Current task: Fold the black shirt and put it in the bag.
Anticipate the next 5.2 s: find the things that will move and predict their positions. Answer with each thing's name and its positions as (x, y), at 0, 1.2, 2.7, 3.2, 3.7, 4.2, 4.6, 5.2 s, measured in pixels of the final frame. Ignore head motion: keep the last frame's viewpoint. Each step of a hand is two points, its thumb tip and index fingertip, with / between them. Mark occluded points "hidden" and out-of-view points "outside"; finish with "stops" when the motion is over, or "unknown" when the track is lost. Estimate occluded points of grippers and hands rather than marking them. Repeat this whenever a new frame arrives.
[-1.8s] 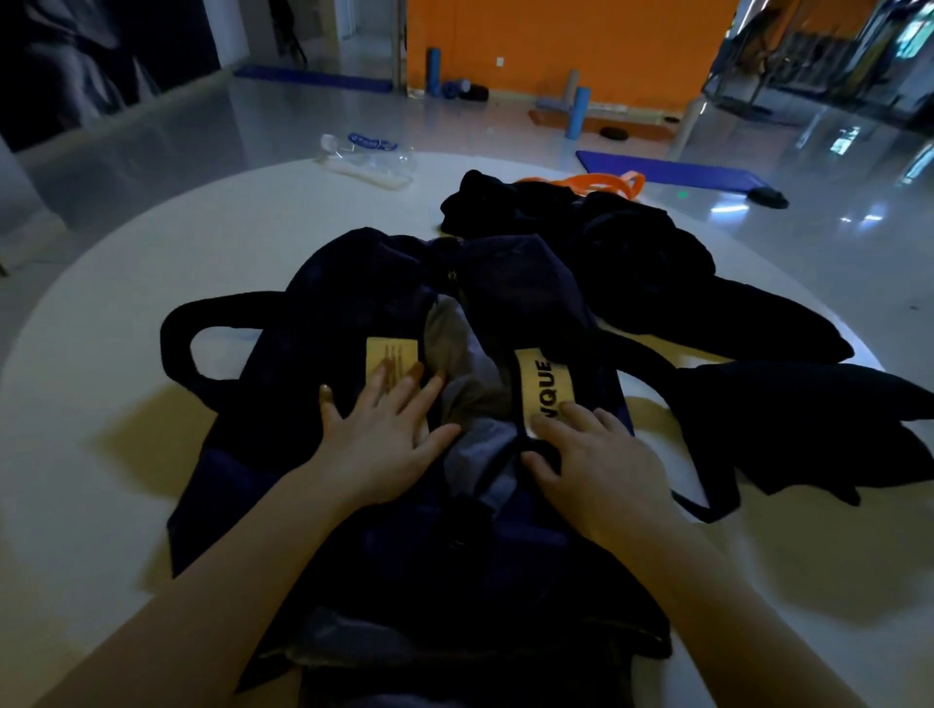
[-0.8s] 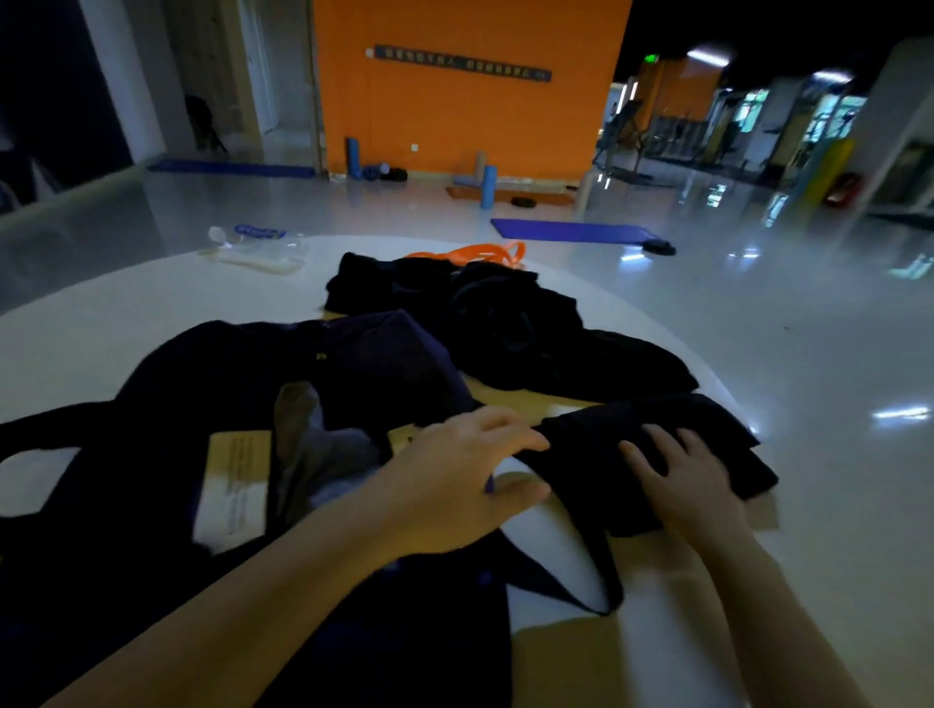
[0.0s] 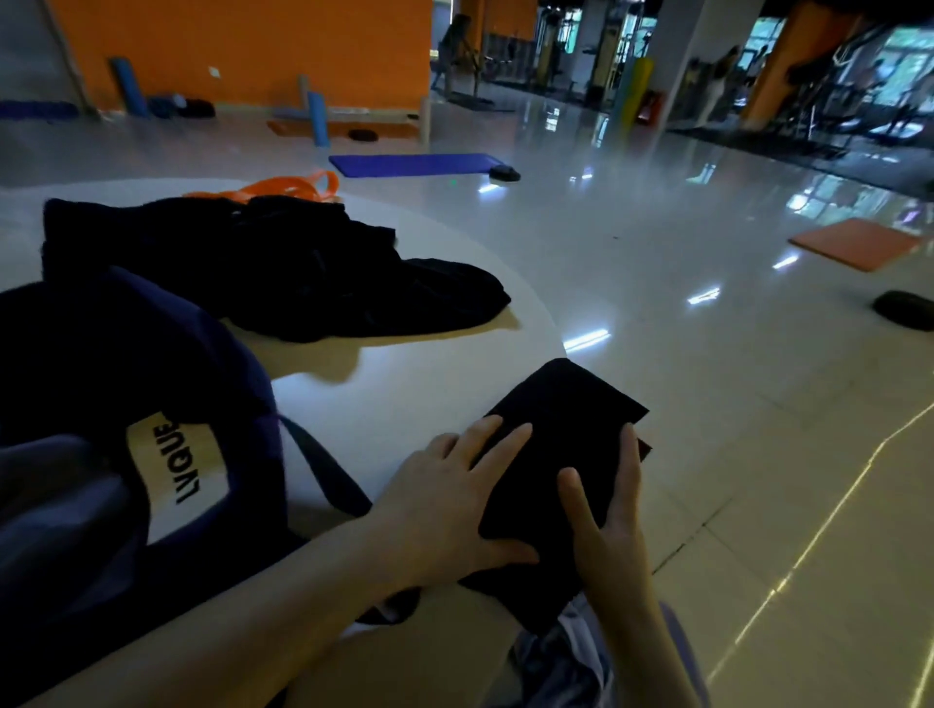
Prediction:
navy duffel bag: (109, 453) (109, 453) (110, 568) (60, 546) (45, 532) (107, 546) (141, 520) (129, 525)
folded black garment: (555, 474) outside outside outside outside outside outside outside
left hand: (539, 547)/(534, 411) (50, 433)/(26, 264) outside outside outside outside outside outside
right hand: (566, 468)/(625, 414) (115, 472)/(138, 275) outside outside outside outside outside (31, 447)/(54, 337)

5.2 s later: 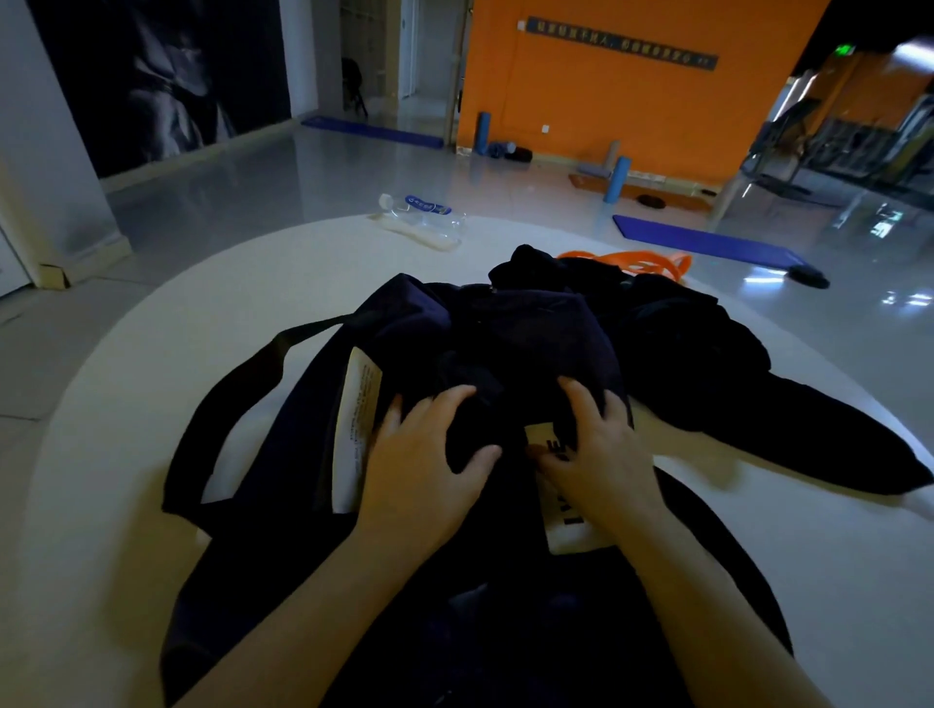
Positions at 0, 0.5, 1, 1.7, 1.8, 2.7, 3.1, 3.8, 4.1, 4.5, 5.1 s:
navy duffel bag: (445, 489) (473, 481) (504, 483) (514, 493) (512, 497) (519, 474) (520, 461) (529, 478) (548, 480) (546, 481) (551, 497)
folded black garment: (489, 438) (515, 454) (549, 443) (550, 459) (555, 454) (637, 462) (639, 462) (634, 465) (564, 457) (591, 475) (579, 468)
left hand: (493, 438)/(473, 376) (473, 447)/(481, 380) (563, 422)/(583, 401) (550, 448)/(519, 378) (600, 464)/(593, 378) (647, 504)/(639, 390) (650, 503)/(630, 417) (633, 445)/(615, 398) (451, 424)/(493, 350) (634, 434)/(678, 424) (632, 419)/(640, 429)
right hand: (527, 446)/(563, 371) (651, 362)/(641, 280) (663, 363)/(658, 286) (674, 373)/(670, 298) (677, 369)/(674, 296) (651, 421)/(655, 382) (643, 411)/(636, 377) (633, 386)/(634, 383) (636, 359)/(634, 359) (637, 352)/(637, 357) (645, 371)/(649, 373)

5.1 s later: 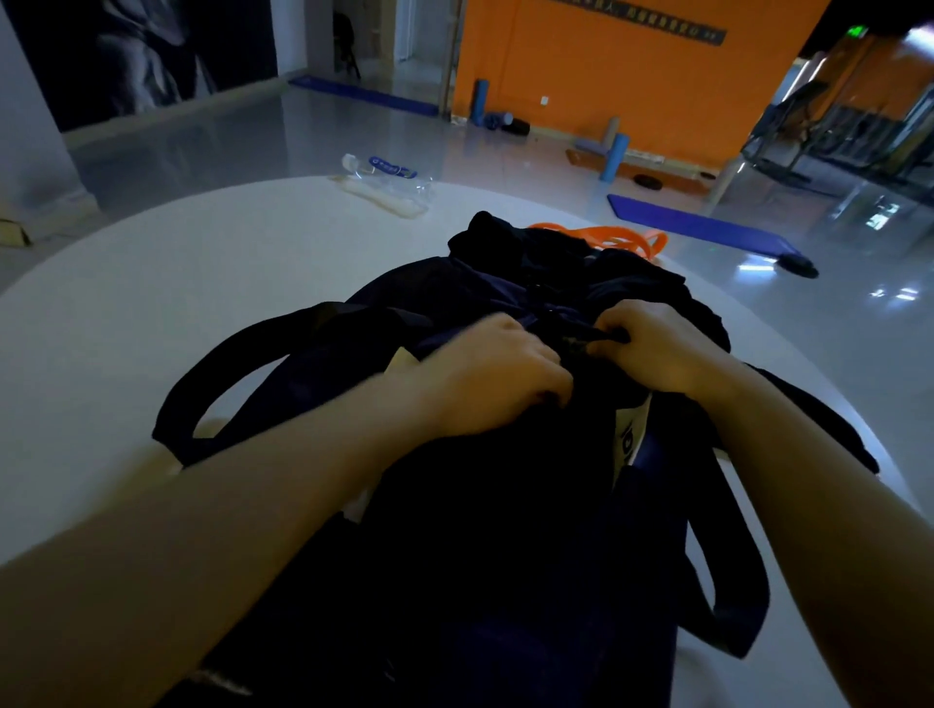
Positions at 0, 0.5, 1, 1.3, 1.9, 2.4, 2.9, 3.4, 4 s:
navy duffel bag: (467, 474) (454, 479) (449, 465) (440, 450) (436, 485) (380, 468) (358, 468) (396, 474) (400, 463)
folded black garment: (504, 445) (491, 477) (504, 420) (494, 412) (433, 447) (404, 402) (361, 425) (383, 440) (383, 440)
left hand: (554, 394)/(566, 406) (555, 405)/(569, 391) (560, 462)/(568, 415) (555, 432)/(553, 390) (360, 441)/(387, 350) (277, 386)/(315, 283) (203, 423)/(266, 341) (304, 456)/(319, 373) (293, 430)/(308, 347)
right hand: (585, 345)/(588, 348) (585, 347)/(590, 353) (612, 326)/(614, 333) (608, 314)/(615, 323) (448, 450)/(454, 372) (354, 426)/(349, 361) (383, 460)/(337, 397) (475, 538)/(502, 457) (489, 477)/(522, 386)

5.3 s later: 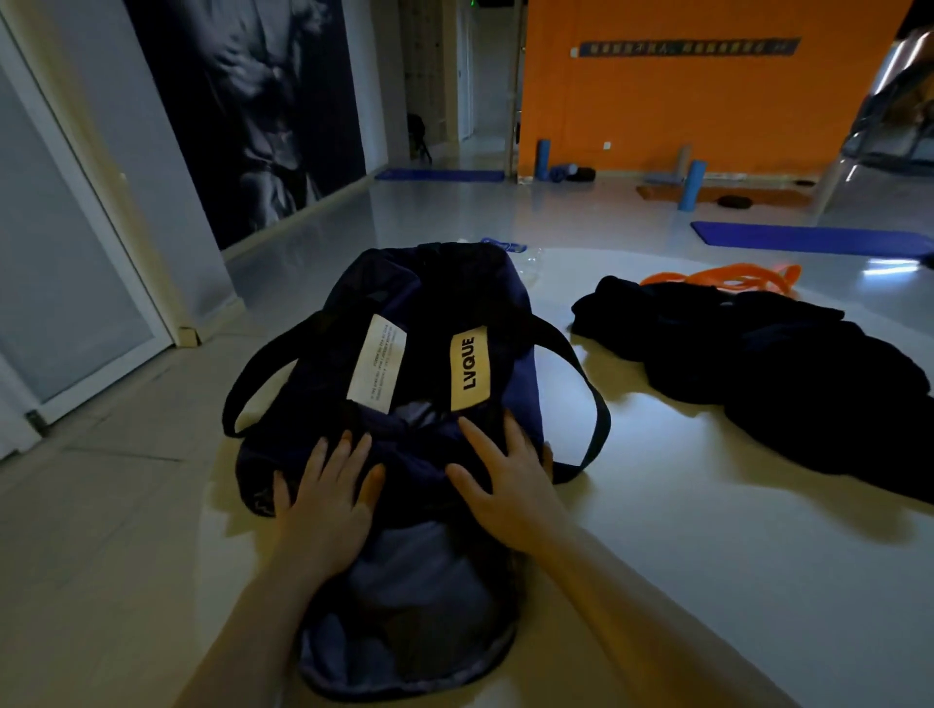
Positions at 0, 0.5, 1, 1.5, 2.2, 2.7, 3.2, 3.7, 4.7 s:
navy duffel bag: (409, 423) (416, 395) (416, 395) (416, 395) (416, 395) (388, 395) (422, 400) stops
black shirt: (817, 394) (817, 394) (867, 420) (912, 562) outside (808, 628) (789, 602) (891, 668) (796, 612)
left hand: (375, 463)/(367, 427) (693, 493)/(671, 461) (754, 528)/(720, 464) (771, 518)/(732, 456) (745, 651)/(718, 563) (461, 499)/(440, 443) (618, 587)/(611, 526) (640, 550)/(640, 554) (638, 465)/(631, 444)
right hand: (450, 464)/(462, 409) (740, 505)/(749, 462) (854, 484)/(858, 449) outside/(881, 682) outside outside/(764, 615) (815, 693)/(767, 609) outside outside/(834, 642)

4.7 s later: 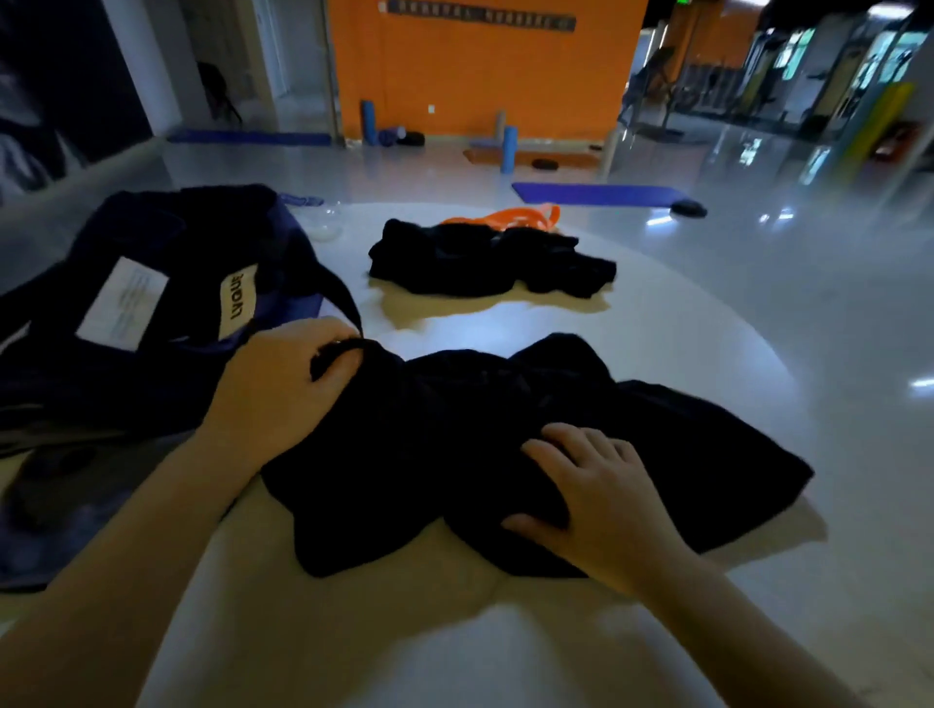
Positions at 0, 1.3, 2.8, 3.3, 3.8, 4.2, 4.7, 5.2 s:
black shirt: (525, 453) (518, 409) (528, 468) (523, 473) (510, 508) (516, 514) (502, 531) (496, 537)
left hand: (357, 353)/(362, 341) (515, 315)/(517, 271) (609, 462)/(602, 433) (632, 537)/(643, 518) (550, 601)/(576, 569) (433, 500)/(454, 497) (382, 508)/(394, 494) (420, 499)/(437, 487)
right hand: (508, 505)/(527, 456) (618, 304)/(602, 290) (809, 494)/(791, 479) (669, 647)/(616, 607) (587, 458)/(555, 453) (633, 361)/(630, 365) (578, 371)/(567, 382) (595, 547)/(585, 542)

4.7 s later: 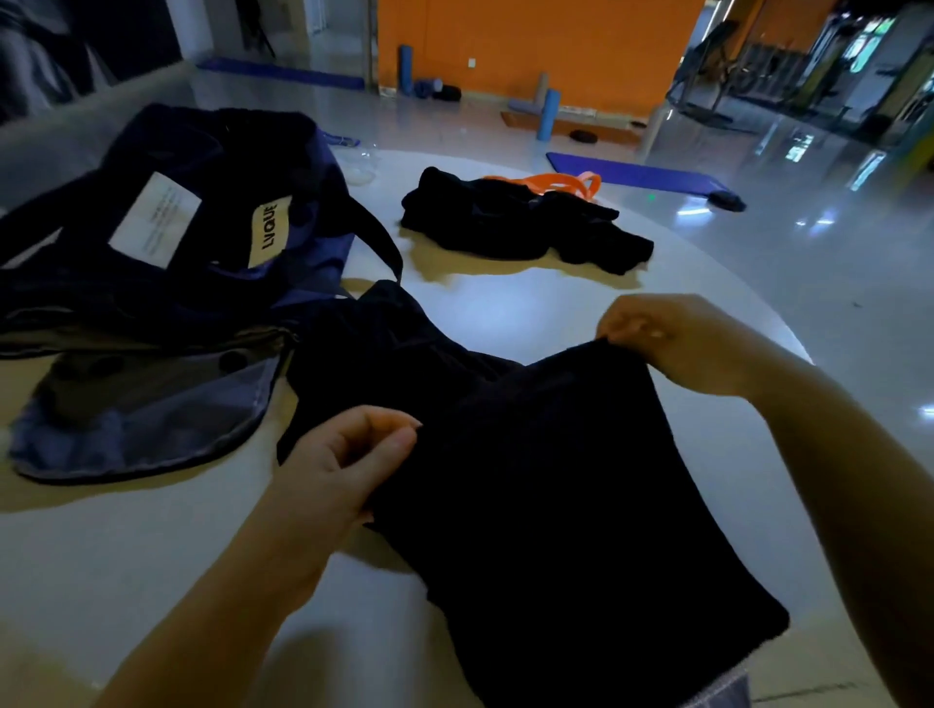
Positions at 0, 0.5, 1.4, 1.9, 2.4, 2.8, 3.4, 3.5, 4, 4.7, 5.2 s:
black shirt: (525, 482) (527, 482) (554, 497) (549, 492) (588, 439) (555, 433) (542, 456) (550, 461) (534, 444) (521, 461) (515, 467)
left hand: (416, 442)/(426, 431) (453, 438)/(470, 430) (525, 505)/(524, 413) (504, 413)/(507, 403) (472, 143)/(468, 150) (528, 293)/(518, 284) (564, 422)/(542, 401) (599, 409)/(575, 389) (688, 432)/(671, 438) (523, 520)/(501, 449) (564, 467)/(542, 430)
right hand: (616, 338)/(604, 346) (629, 502)/(617, 498) (713, 531)/(666, 440) (594, 529)/(562, 466) outside (884, 426)/(882, 403) (775, 501)/(779, 497) (803, 456)/(800, 451) (676, 433)/(663, 387) (612, 421)/(602, 416) (592, 488)/(577, 476)

